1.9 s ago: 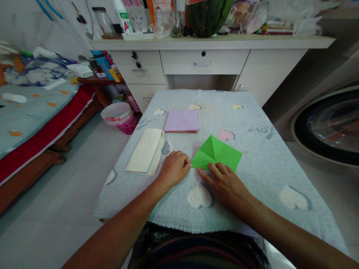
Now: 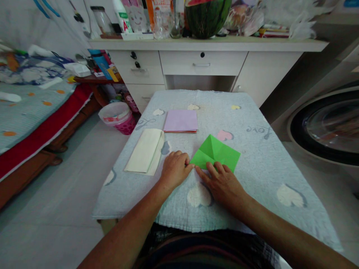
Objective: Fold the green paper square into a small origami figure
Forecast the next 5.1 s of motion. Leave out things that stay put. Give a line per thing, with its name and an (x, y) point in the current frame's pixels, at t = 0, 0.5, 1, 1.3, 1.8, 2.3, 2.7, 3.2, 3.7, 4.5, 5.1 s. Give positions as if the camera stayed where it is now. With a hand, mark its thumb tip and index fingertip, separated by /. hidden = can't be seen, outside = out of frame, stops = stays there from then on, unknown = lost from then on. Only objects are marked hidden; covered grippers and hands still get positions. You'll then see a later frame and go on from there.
left hand: (192, 165)/(187, 166) (191, 165)/(187, 167) (191, 165)/(187, 167) (192, 165)/(187, 167) (191, 167)/(189, 151) (202, 174)/(210, 175) (191, 172)/(196, 175) (194, 172)/(197, 173) (185, 165)/(191, 163) (193, 165)/(193, 166) (190, 164)/(191, 164)
right hand: (208, 178)/(197, 168) (228, 182)/(213, 172) (251, 188)/(232, 175) (250, 179)/(234, 176) (231, 168)/(230, 168) (220, 184)/(217, 170) (220, 182)/(212, 172) (204, 182)/(204, 168) (212, 176)/(205, 172) (219, 175)/(208, 167) (216, 171)/(214, 173)

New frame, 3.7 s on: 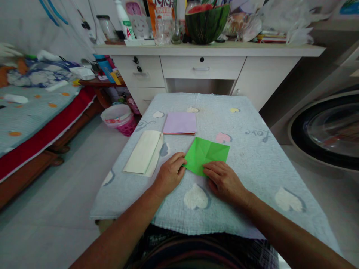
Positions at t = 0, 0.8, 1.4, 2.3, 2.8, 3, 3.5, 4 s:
left hand: (182, 167)/(189, 165) (191, 167)/(190, 168) (187, 166)/(189, 166) (188, 165)/(186, 165) (189, 164)/(186, 165) (187, 164)/(186, 165) stops
right hand: (210, 178)/(202, 174) (216, 177)/(206, 169) (213, 173)/(211, 176) (215, 163)/(215, 154) (216, 163)/(216, 151) (216, 162)/(216, 151) (216, 162)/(217, 149) (216, 161)/(218, 149)

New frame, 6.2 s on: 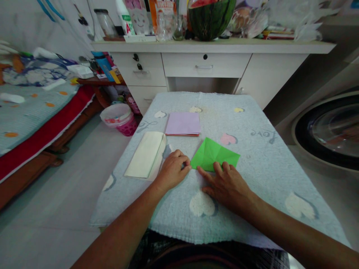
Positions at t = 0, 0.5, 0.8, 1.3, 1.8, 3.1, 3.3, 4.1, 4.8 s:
left hand: (189, 166)/(189, 167) (188, 166)/(189, 168) (187, 166)/(189, 167) (188, 166)/(189, 168) (190, 168)/(196, 164) (200, 182)/(203, 176) (194, 184)/(194, 174) (192, 184)/(189, 176) (189, 183)/(190, 174)
right hand: (203, 189)/(198, 168) (205, 190)/(203, 168) (208, 190)/(206, 169) (211, 189)/(210, 168) (212, 190)/(212, 169) (212, 181)/(204, 174) (205, 184)/(199, 171) (207, 191)/(207, 175) (240, 193)/(237, 180)

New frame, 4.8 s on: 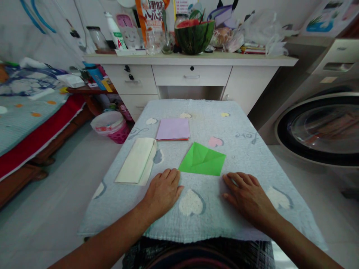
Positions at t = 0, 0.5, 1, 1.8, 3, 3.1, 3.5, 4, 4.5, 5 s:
left hand: (179, 186)/(180, 177) (187, 175)/(190, 164) (185, 172)/(191, 174) (193, 186)/(196, 185) (182, 175)/(184, 175) (182, 175)/(184, 175) (181, 173)/(184, 174) (180, 173)/(182, 176) stops
right hand: (226, 191)/(223, 179) (216, 170)/(214, 166) (225, 173)/(216, 150) (207, 182)/(201, 177) (206, 187)/(197, 180) (205, 186)/(197, 180) (212, 183)/(204, 180) (207, 179)/(206, 183) (207, 172)/(207, 172) (206, 169)/(205, 156)

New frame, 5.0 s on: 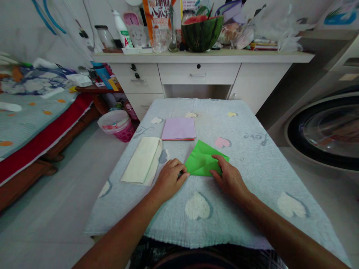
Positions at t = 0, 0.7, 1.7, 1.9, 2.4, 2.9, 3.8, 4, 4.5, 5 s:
left hand: (187, 174)/(186, 175) (185, 171)/(186, 169) (198, 198)/(199, 181) (198, 198)/(199, 182) (180, 178)/(184, 169) (182, 175)/(183, 173) (183, 171)/(183, 173) stops
right hand: (213, 170)/(211, 157) (214, 171)/(213, 157) (214, 172)/(211, 163) (209, 174)/(207, 163) (207, 174)/(205, 173) (207, 172)/(208, 172) (207, 170)/(207, 169) (208, 170)/(207, 166) (209, 169)/(206, 159) (210, 171)/(207, 156)

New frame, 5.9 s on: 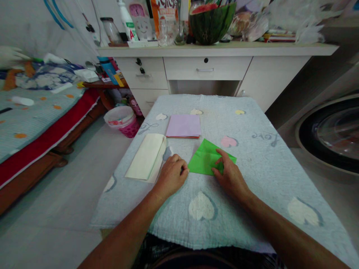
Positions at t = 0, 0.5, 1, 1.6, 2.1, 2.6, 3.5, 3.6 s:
right hand: (215, 168)/(215, 149) (216, 168)/(216, 153) (214, 179)/(208, 173) (209, 192)/(209, 173) (209, 191)/(210, 173) (209, 192)/(209, 173) (204, 195)/(202, 172) (200, 196)/(198, 172)

